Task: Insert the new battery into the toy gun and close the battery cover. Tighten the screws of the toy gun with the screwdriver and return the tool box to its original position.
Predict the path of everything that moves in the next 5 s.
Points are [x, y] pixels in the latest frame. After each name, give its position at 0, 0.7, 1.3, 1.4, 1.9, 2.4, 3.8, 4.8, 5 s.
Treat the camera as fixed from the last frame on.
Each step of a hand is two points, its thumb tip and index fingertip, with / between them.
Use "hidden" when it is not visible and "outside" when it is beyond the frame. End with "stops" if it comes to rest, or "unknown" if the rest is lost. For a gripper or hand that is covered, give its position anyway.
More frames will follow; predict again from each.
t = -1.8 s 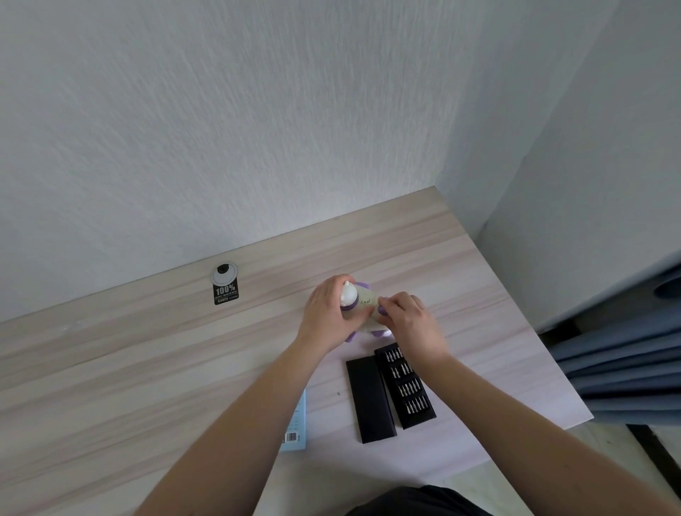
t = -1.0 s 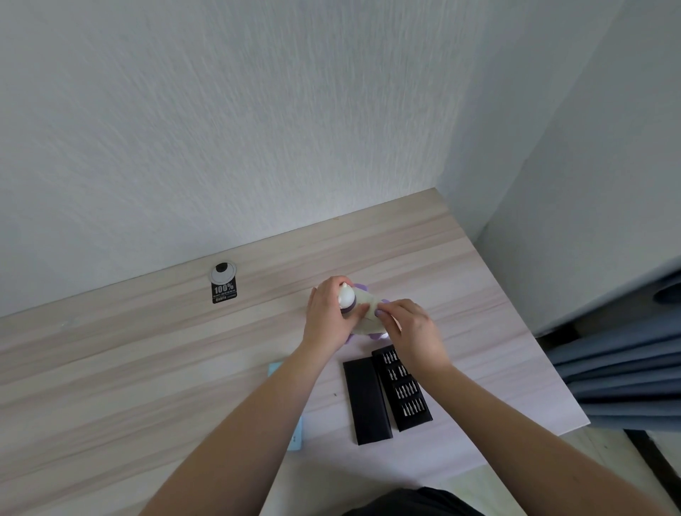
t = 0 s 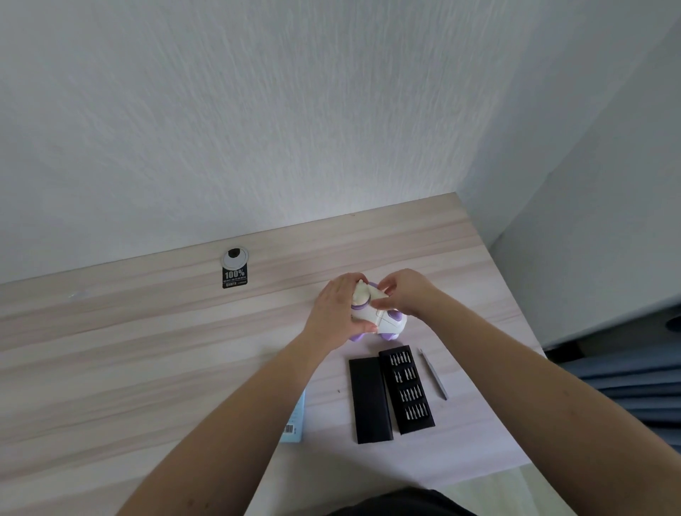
left hand: [374, 328]/[364, 286] [372, 330]/[366, 288] [375, 319]/[364, 279] [375, 319]/[364, 279] [389, 329]/[381, 297] [399, 383]/[400, 370] [393, 360]/[396, 358] [396, 361]/[388, 361] [383, 368]/[382, 368]
right hand: [371, 304]/[378, 291] [402, 289]/[395, 289] [435, 367]/[440, 364] [429, 374]/[438, 368] [439, 373]/[440, 376] [441, 374]/[440, 374] [428, 375]/[424, 373] [431, 366]/[425, 364] [423, 372]/[419, 363]

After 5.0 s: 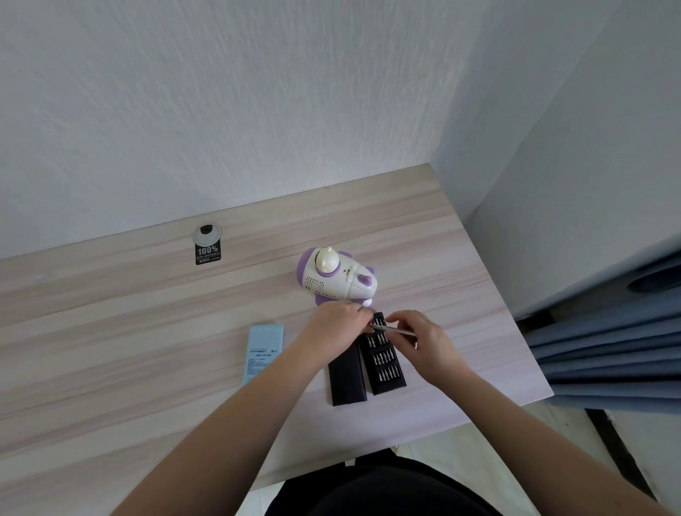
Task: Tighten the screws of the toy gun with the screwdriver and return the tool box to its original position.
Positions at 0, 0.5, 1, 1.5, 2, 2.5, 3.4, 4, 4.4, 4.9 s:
silver screwdriver: [397, 331] [403, 301] [378, 267] [366, 264] [362, 268] [357, 266] [349, 263] stops
left hand: [354, 332]/[353, 331] [339, 297]/[335, 294] [343, 293]/[330, 243] stops
right hand: [391, 332]/[387, 324] [403, 305]/[399, 299] [378, 268]/[378, 264] [369, 269]/[367, 267] [364, 271]/[365, 269] [363, 265]/[363, 268] [348, 252]/[359, 250] [346, 254]/[361, 253] [353, 258]/[356, 252] [355, 259]/[357, 254]

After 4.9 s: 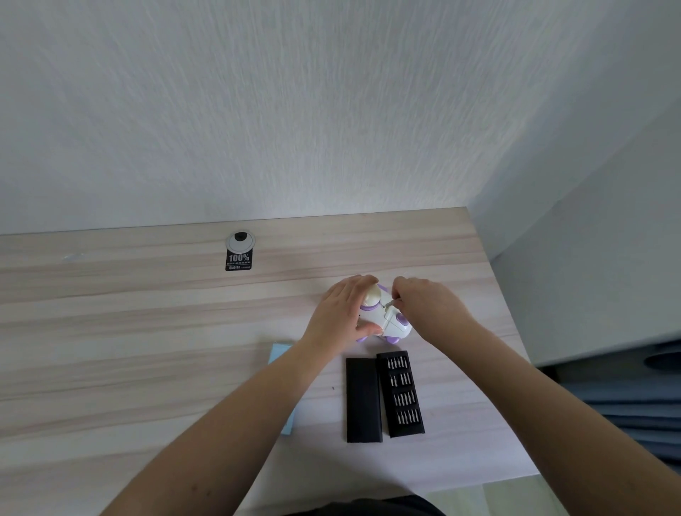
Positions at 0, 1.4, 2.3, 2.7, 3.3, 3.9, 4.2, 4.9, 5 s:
silver screwdriver: [392, 303] [402, 305] [439, 320] [431, 340] [420, 380] [384, 404] [387, 413] [388, 392] [391, 391]
left hand: [377, 332]/[372, 282] [375, 333]/[369, 282] [385, 307]/[378, 291] [422, 333]/[427, 337] [423, 359]/[420, 359] [388, 402]/[385, 396] [390, 415]/[389, 409] [388, 400]/[386, 398] [390, 398]/[389, 396]
right hand: [400, 298]/[402, 293] [424, 309]/[417, 300] [446, 330]/[444, 326] [439, 345]/[435, 348] [455, 342]/[446, 344] [400, 384]/[396, 385] [405, 389]/[401, 394] [419, 382]/[417, 381] [417, 383]/[416, 381]

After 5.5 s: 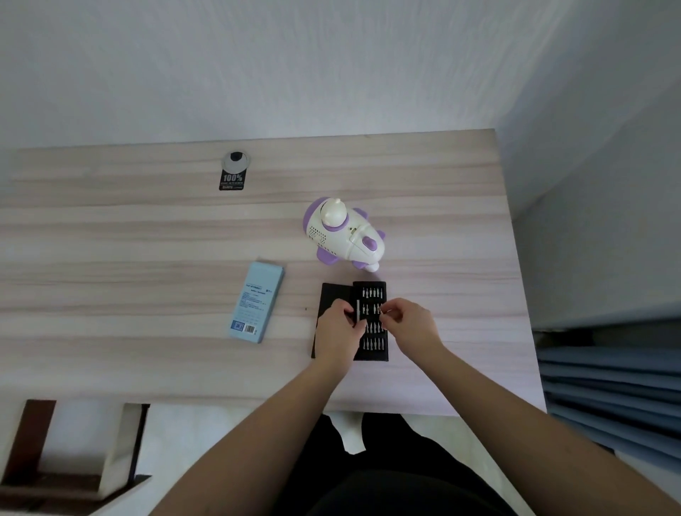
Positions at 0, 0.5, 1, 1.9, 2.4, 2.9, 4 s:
silver screwdriver: [358, 317] [358, 326] [358, 326] [358, 326] [358, 326] [358, 326] [373, 310]
black tool box case: [333, 304] [333, 304] [333, 304] [333, 304] [333, 304] [337, 305] [323, 334]
left hand: [362, 320]/[352, 314] [363, 348]/[355, 311] [361, 361]/[354, 314] [362, 356]/[355, 316] [352, 346]/[350, 300] [348, 315]/[331, 289] [331, 366]/[350, 336]
right hand: [384, 315]/[380, 311] [381, 316]/[378, 311] [378, 314]/[378, 319] [381, 357]/[377, 320] [390, 329]/[387, 314] [376, 305]/[389, 283] [399, 310]/[419, 299]

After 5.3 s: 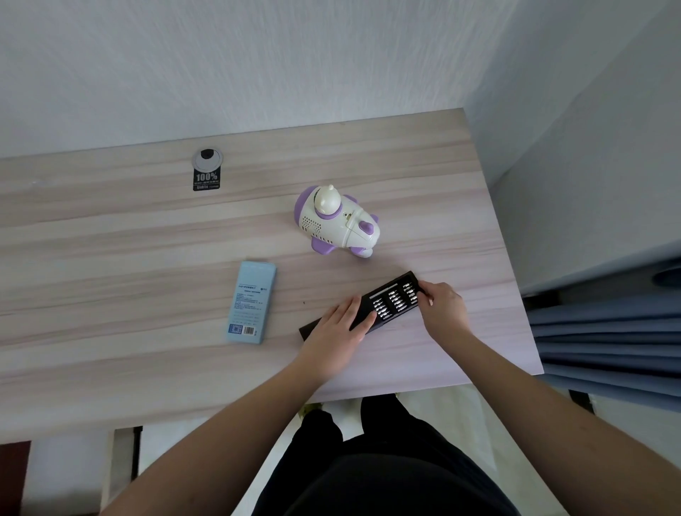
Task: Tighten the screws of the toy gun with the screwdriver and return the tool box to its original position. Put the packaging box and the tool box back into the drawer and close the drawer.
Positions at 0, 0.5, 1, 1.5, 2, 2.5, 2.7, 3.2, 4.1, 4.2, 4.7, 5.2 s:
black screwdriver bit tray: [389, 299] [406, 294] [418, 292] [419, 295] [418, 297] hidden hidden hidden hidden hidden hidden hidden
black tool box case: [338, 320] [356, 310] [371, 301] [376, 300] [375, 300] [392, 298] [395, 298] [411, 297] [409, 295] [408, 296] [392, 304] [373, 322]
light blue packaging box: [251, 302] [251, 302] [251, 302] [251, 302] [251, 302] [251, 302] [251, 302] [251, 302] [256, 296] [256, 296] [262, 298] [266, 303]
left hand: [355, 340]/[367, 313] [365, 330]/[385, 302] [378, 320]/[401, 296] [331, 307]/[323, 287] [350, 306]/[344, 300] [368, 301]/[363, 304] [372, 298]/[365, 302] [375, 310]/[371, 301] [268, 313]/[231, 288] [268, 313]/[231, 297] [269, 321]/[244, 295] [267, 315]/[259, 306]
right hand: [425, 291]/[412, 285] [441, 296]/[419, 281] [445, 298]/[420, 286] [443, 308]/[423, 288] [442, 311]/[414, 292] [445, 310]/[419, 293] [448, 309]/[421, 296] [447, 298]/[456, 285] [395, 288]/[436, 294] [391, 287]/[435, 302] [380, 305]/[409, 304] [373, 322]/[381, 313]

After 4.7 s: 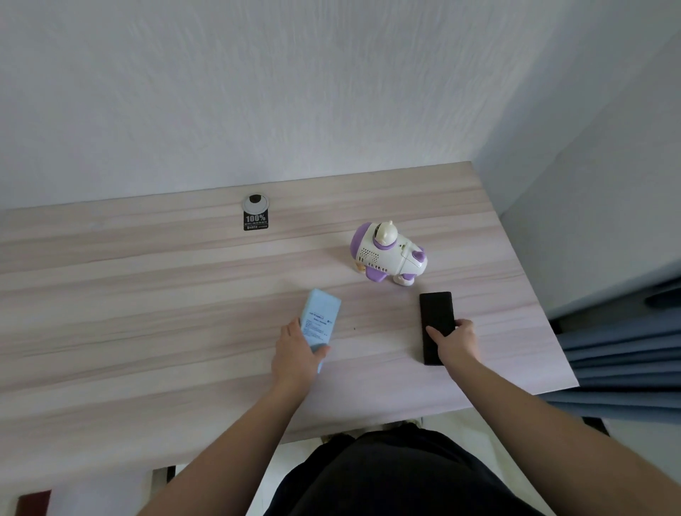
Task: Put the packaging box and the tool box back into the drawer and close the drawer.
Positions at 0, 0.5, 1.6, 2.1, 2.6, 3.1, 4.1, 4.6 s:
black tool box case: [437, 327] [434, 339] [416, 448] outside hidden outside outside outside
light blue packaging box: [317, 325] [333, 326] outside outside hidden hidden outside outside
left hand: [326, 346]/[300, 322] [336, 336]/[326, 329] outside outside unknown
right hand: [428, 327]/[452, 326] [436, 338]/[438, 331] [422, 451]/[404, 424] outside unknown

